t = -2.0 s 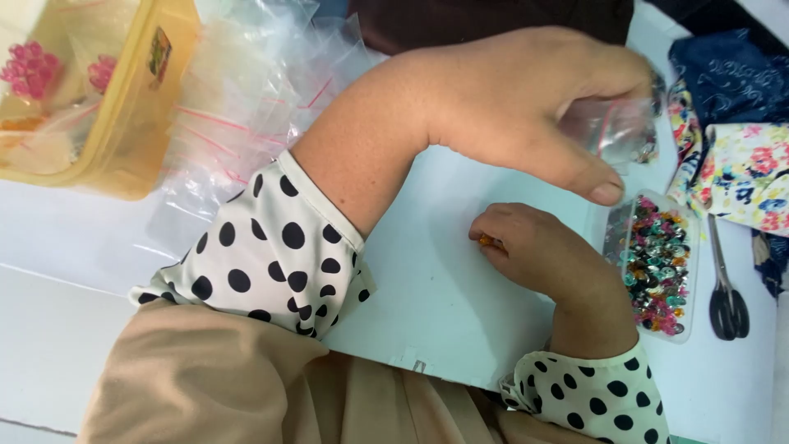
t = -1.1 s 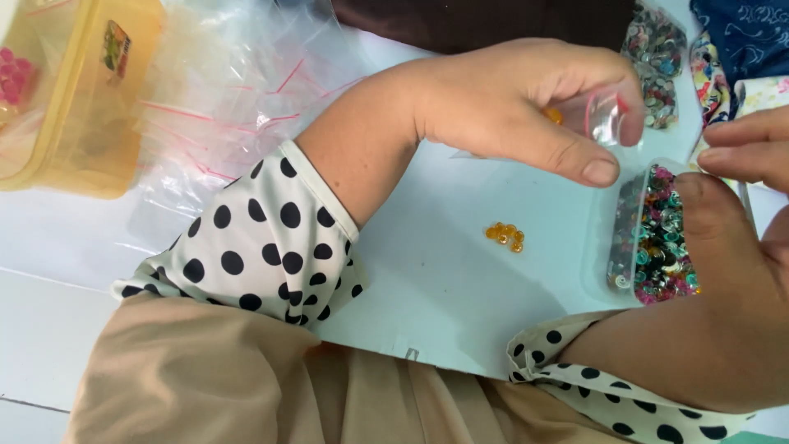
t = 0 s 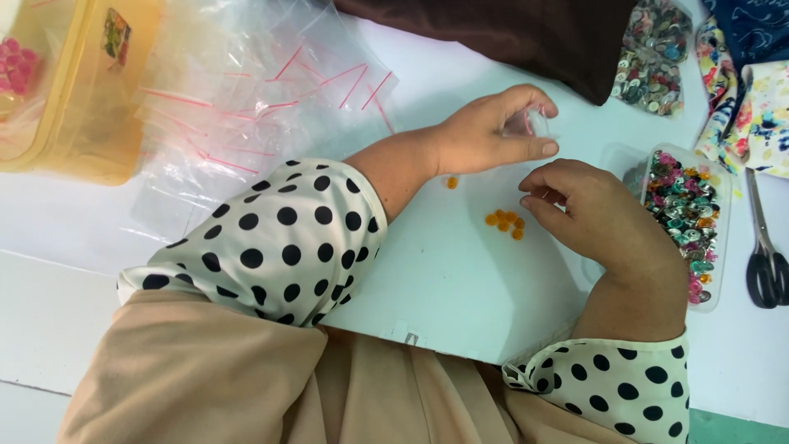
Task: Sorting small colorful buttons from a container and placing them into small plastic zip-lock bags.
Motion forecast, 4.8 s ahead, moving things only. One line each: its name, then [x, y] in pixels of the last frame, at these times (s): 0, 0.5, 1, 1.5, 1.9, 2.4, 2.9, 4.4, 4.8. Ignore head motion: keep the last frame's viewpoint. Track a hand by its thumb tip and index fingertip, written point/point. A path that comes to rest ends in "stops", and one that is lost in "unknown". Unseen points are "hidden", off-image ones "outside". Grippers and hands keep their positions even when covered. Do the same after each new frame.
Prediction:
small clear zip-lock bag: [520, 126] [518, 56] [498, 20] [506, 29] [540, 99] [559, 136] [519, 116] [535, 103] [508, 131]
translucent orange button: [452, 183] [463, 128] hidden hidden hidden hidden hidden hidden hidden
translucent orange button: hidden hidden hidden [767, 69] [599, 97] hidden hidden hidden hidden
left hand: [553, 147]/[552, 119] [556, 70]/[562, 54] [544, 14]/[567, 7] [543, 61]/[579, 35] [566, 149]/[579, 117] [571, 206]/[609, 159] [534, 169]/[563, 134] [561, 135]/[604, 114] [528, 155]/[541, 143]
right hand: [531, 201]/[523, 192] [490, 216]/[485, 222] [461, 182]/[446, 175] [745, 61]/[774, 75] [615, 94]/[609, 106] [538, 233]/[539, 209] [501, 211]/[491, 214] [506, 222]/[513, 218] [552, 151]/[560, 150]

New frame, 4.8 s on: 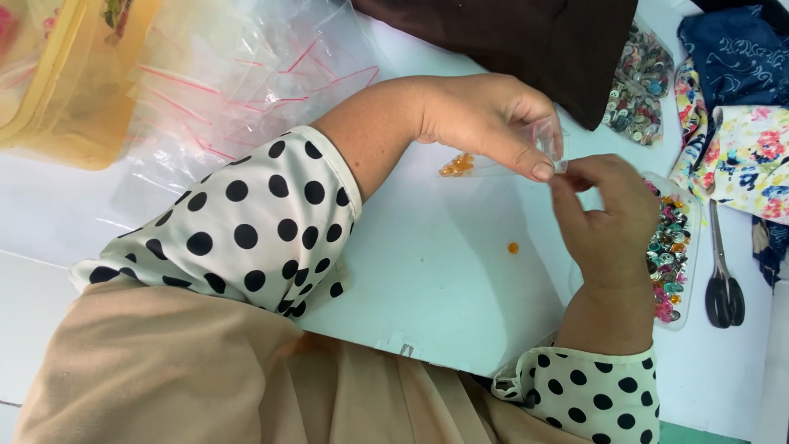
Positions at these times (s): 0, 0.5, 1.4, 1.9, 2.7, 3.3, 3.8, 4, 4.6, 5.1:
small clear zip-lock bag: [524, 150] [527, 172] outside [553, 79] [538, 124] [609, 82] [645, 49] [628, 64] [637, 41] outside
translucent orange button: [513, 248] [513, 248] [594, 176] [758, 32] hidden hidden hidden hidden hidden hidden
left hand: [546, 176]/[552, 165] [544, 205]/[554, 189] outside [582, 109]/[659, 66] [591, 117]/[643, 108] [638, 35]/[650, 16] outside outside [634, 83]/[614, 73] outside
right hand: [557, 172]/[565, 172] [605, 191]/[605, 180] [628, 134]/[603, 119] [740, 37]/[742, 57] [608, 135]/[598, 134] [659, 69]/[669, 74] [696, 55]/[705, 47] [694, 49]/[697, 50] [695, 52]/[699, 44] [637, 30]/[638, 27]

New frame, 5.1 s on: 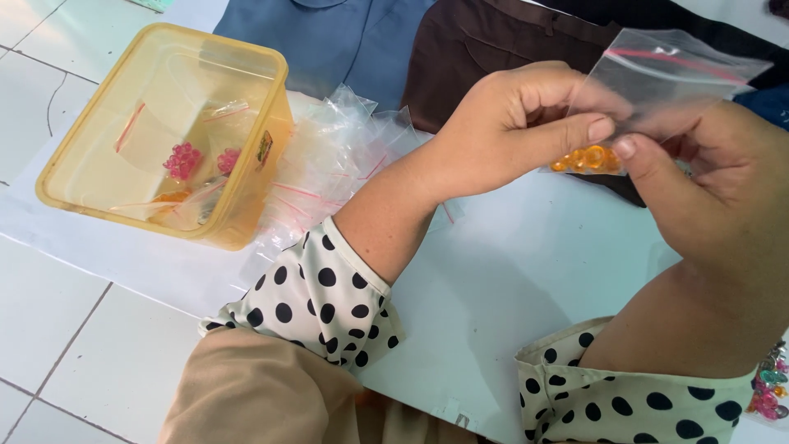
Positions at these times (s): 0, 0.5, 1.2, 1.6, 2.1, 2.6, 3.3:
small clear zip-lock bag: [647, 99] [626, 131] [605, 155] [604, 144] [606, 79] [594, 94] [601, 91]
left hand: [603, 128]/[621, 119] [583, 121]/[617, 89] [613, 151]/[626, 81] [606, 146]/[614, 107] [597, 116]/[604, 94] [580, 79]/[565, 89] [570, 60]/[578, 70]
right hand: [623, 137]/[624, 135] [645, 115]/[670, 105] [593, 149]/[643, 88] [608, 136]/[653, 89] [604, 142]/[672, 63] [614, 127]/[639, 77] [600, 140]/[646, 73]

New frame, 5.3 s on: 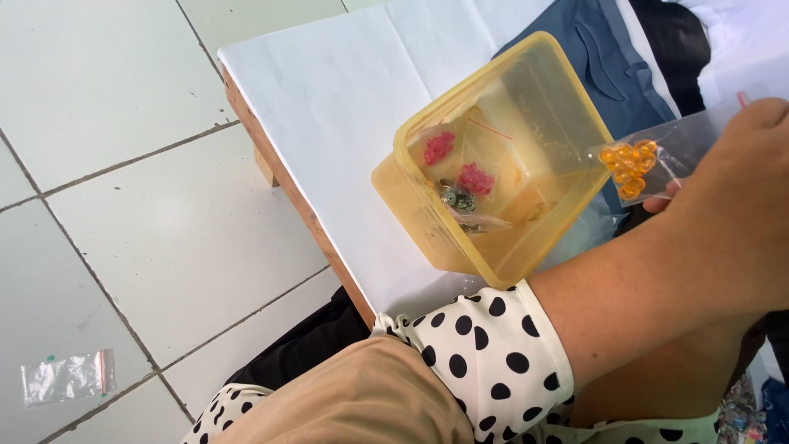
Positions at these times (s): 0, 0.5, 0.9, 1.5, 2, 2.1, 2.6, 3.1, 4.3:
small clear zip-lock bag: [672, 154] [663, 148] [583, 120] [610, 137] hidden hidden hidden hidden hidden
left hand: [694, 174]/[727, 161] [684, 163]/[647, 160] [571, 105]/[581, 70] [562, 443]/[566, 441] outside outside outside outside outside
right hand: outside/[760, 152] [696, 134]/[701, 142] [622, 130]/[635, 106] [652, 394]/[649, 389] outside outside outside outside outside

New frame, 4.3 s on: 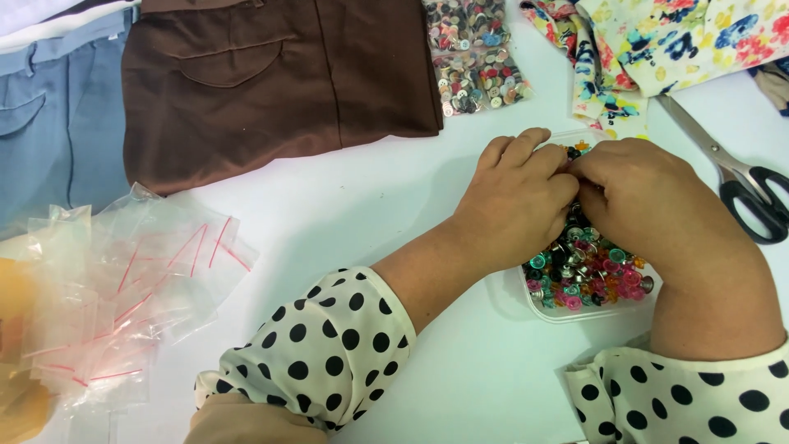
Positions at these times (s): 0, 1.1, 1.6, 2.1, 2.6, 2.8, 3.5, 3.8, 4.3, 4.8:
black-rimmed silver button: hidden hidden hidden hidden hidden [446, 249] [369, 282] hidden hidden hidden
left hand: [559, 201]/[560, 198] [366, 282]/[366, 274] [390, 275]/[390, 263] [528, 183]/[527, 186] [524, 191]/[525, 199] [434, 242]/[432, 246] [354, 271]/[358, 271] [389, 244]/[393, 243] [532, 209]/[525, 220] [467, 220]/[476, 226]
right hand: [594, 179]/[598, 195] [392, 293]/[397, 296] [570, 201]/[565, 193] [557, 216]/[569, 226] [575, 192]/[565, 190] [518, 240]/[512, 244] [394, 298]/[401, 296] [518, 211]/[523, 209] [580, 250]/[602, 266] [578, 230]/[576, 234]

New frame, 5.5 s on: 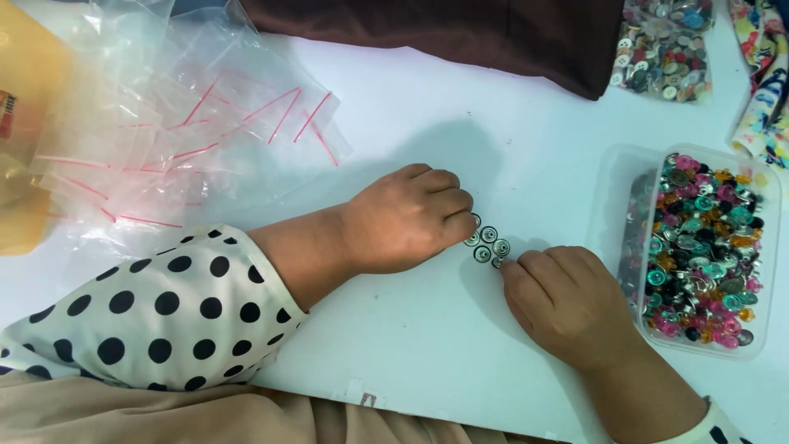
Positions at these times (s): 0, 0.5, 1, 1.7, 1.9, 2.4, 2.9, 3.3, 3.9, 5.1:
black-rimmed silver button: hidden hidden hidden hidden hidden hidden [643, 277] [495, 273] [498, 265] [498, 265]
left hand: [462, 216]/[460, 220] [463, 224]/[483, 215] [472, 230]/[484, 209] [678, 226]/[661, 241] [636, 215]/[652, 228] [642, 215]/[663, 224] [484, 235]/[473, 249] [456, 253]/[444, 250] [449, 270]/[482, 215] [458, 266]/[491, 230]
right hand: [506, 272]/[509, 270] [502, 272]/[507, 269] [535, 298]/[546, 289] [776, 263]/[760, 243] [743, 268]/[741, 240] [752, 260]/[744, 253] [679, 302]/[690, 299] [497, 279]/[504, 279] [485, 272]/[509, 217] [706, 251]/[731, 241]

